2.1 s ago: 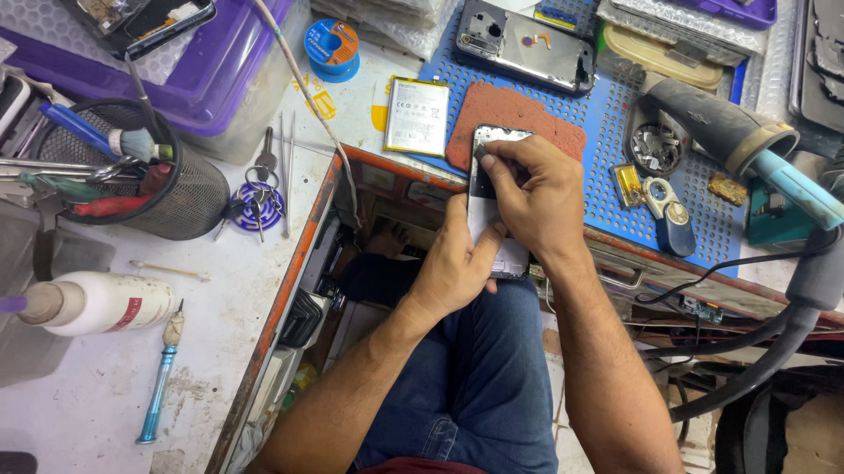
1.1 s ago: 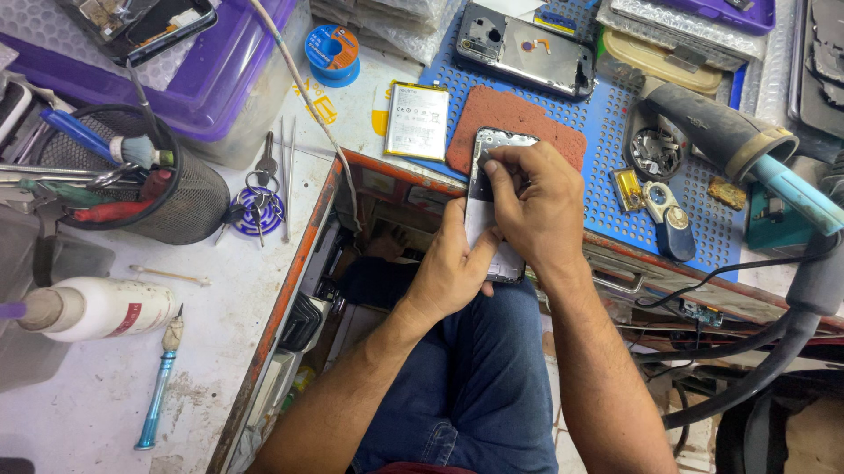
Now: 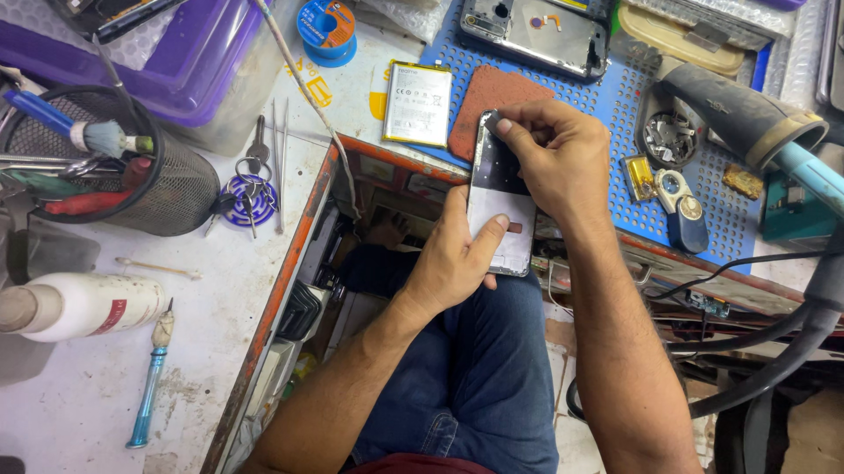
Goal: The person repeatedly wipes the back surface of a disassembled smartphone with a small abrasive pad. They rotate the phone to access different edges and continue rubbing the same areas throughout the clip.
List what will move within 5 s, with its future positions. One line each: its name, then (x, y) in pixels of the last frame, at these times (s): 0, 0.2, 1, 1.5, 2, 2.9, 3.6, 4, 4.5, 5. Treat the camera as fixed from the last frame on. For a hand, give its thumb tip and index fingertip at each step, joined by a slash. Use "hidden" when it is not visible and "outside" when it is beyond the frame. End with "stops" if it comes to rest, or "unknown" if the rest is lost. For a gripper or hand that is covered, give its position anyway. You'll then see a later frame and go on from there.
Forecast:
small grey abrasive pad: (493, 122) (490, 123) (489, 122) (486, 131) (488, 122) (493, 121) (485, 126) (486, 128) (486, 125) (487, 141)
right hand: (502, 126)/(504, 117) (501, 126)/(500, 116) (500, 125)/(499, 118) (496, 132)/(494, 124) (496, 123)/(496, 116) (502, 117)/(501, 110) (494, 122)/(497, 113) (495, 126)/(496, 117) (501, 127)/(501, 117) (495, 141)/(495, 130)

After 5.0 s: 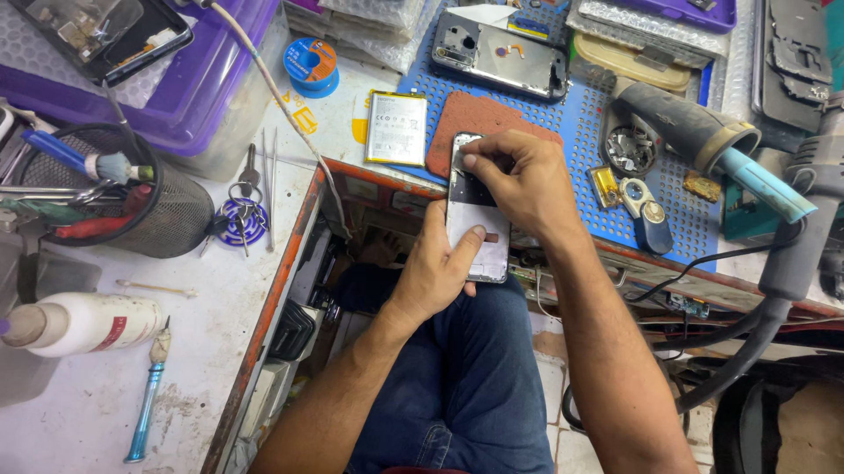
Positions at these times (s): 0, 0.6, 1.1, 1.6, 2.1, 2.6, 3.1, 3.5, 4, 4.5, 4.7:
small grey abrasive pad: (460, 159) (461, 154) (463, 161) (464, 159) (460, 165) (461, 163) (459, 171) (456, 175) (471, 152) (475, 148) (467, 149)
left hand: (479, 228)/(466, 202) (477, 228)/(465, 202) (477, 228)/(466, 204) (479, 228)/(466, 208) (478, 229)/(467, 209) (479, 230)/(467, 209) (479, 230)/(468, 209) (477, 232)/(466, 214) (460, 234)/(419, 205) (417, 180)/(411, 174) (379, 229)/(352, 196)
right hand: (467, 159)/(467, 149) (470, 157)/(472, 147) (468, 162)/(466, 152) (469, 158)/(469, 150) (465, 168)/(464, 157) (467, 165)/(465, 154) (465, 171)/(462, 163) (470, 177)/(467, 167) (481, 155)/(482, 139) (482, 152)/(485, 119) (477, 154)/(474, 136)

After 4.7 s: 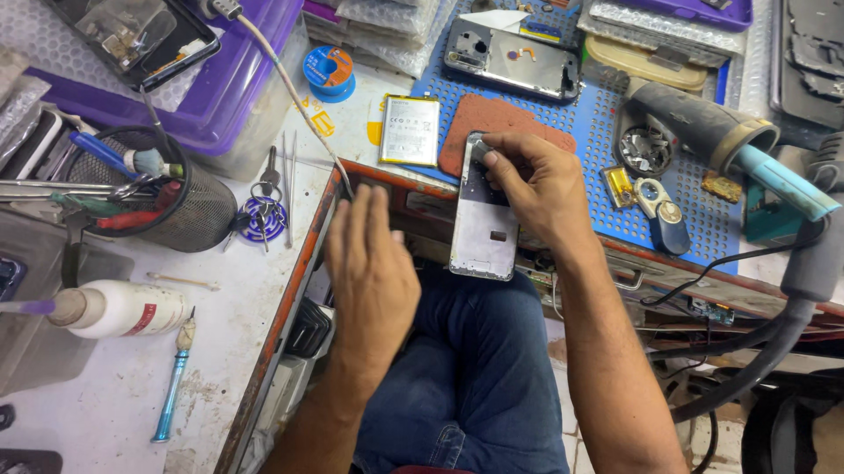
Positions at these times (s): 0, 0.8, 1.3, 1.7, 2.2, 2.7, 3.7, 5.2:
disassembled smartphone frame: (487, 207) (489, 190) (492, 189) (490, 190) (488, 189) (483, 193) (485, 194) (490, 190)
small grey abrasive pad: (481, 154) (478, 146) (478, 153) (476, 151) (483, 135) (478, 138) (475, 151) (479, 151)
left hand: (396, 227)/(372, 194) (481, 209)/(476, 213) stops
right hand: (491, 159)/(488, 142) (486, 149)/(487, 134) (486, 154)/(485, 143) (484, 154)/(482, 142) (488, 135)/(493, 130) (478, 140)/(481, 131) (483, 152)/(486, 146) (489, 153)/(487, 143)

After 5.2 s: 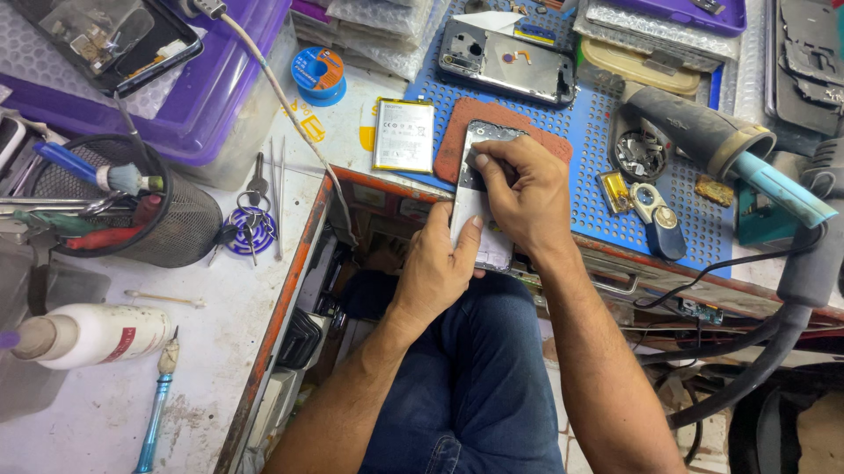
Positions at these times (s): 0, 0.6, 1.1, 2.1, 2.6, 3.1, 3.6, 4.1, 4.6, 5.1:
small grey abrasive pad: (473, 157) (473, 156) (472, 159) (475, 163) (472, 161) (476, 119) (475, 120) (472, 126) (471, 129) (482, 124)
right hand: (484, 158)/(482, 148) (483, 158)/(481, 148) (480, 160)/(479, 151) (481, 163)/(480, 153) (483, 164)/(483, 153) (486, 119)/(493, 101) (484, 116)/(486, 105) (483, 124)/(483, 111) (480, 128)/(479, 116) (489, 120)/(489, 111)

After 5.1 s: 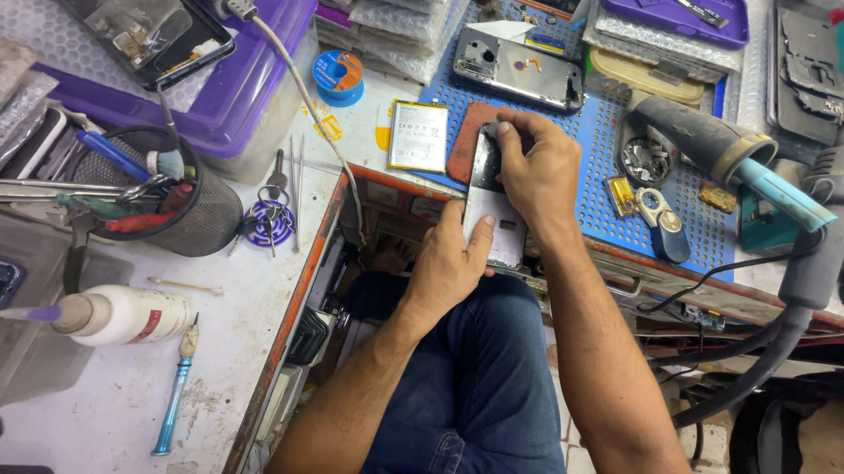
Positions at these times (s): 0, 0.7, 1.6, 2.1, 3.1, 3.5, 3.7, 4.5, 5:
small grey abrasive pad: (496, 128) (483, 151) (482, 171) (480, 156) (475, 176) (479, 167) (474, 184) (479, 165) (473, 179)
right hand: (502, 124)/(502, 116) (492, 151)/(491, 141) (490, 169)/(489, 159) (486, 155)/(492, 152) (482, 172)/(491, 174) (483, 162)/(493, 165) (480, 181)/(490, 183) (481, 162)/(491, 164) (479, 174)/(488, 177)

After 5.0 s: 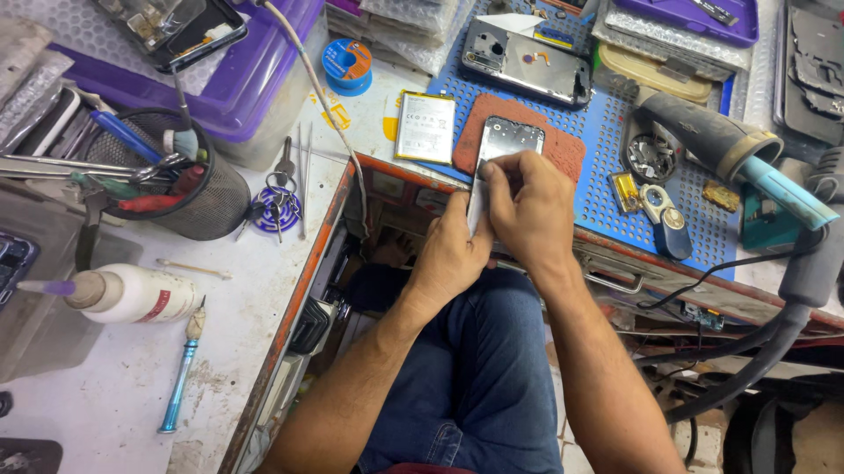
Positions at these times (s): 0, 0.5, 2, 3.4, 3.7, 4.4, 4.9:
disassembled smartphone frame: (498, 188) (500, 191) (523, 136) stops
small grey abrasive pad: (483, 169) (483, 179) (587, 161) (530, 153) stops
left hand: (493, 210)/(485, 208) (490, 213)/(482, 207) (582, 55)/(577, 63) (566, 69)/(556, 90) (567, 68)/(552, 100) (561, 67)/(553, 93) (561, 67)/(556, 92)
right hand: (489, 164)/(498, 168) (487, 172)/(496, 171) (595, 164)/(589, 140) (536, 160)/(538, 148) (534, 162)/(535, 149) (539, 162)/(540, 152) (538, 166)/(540, 157)

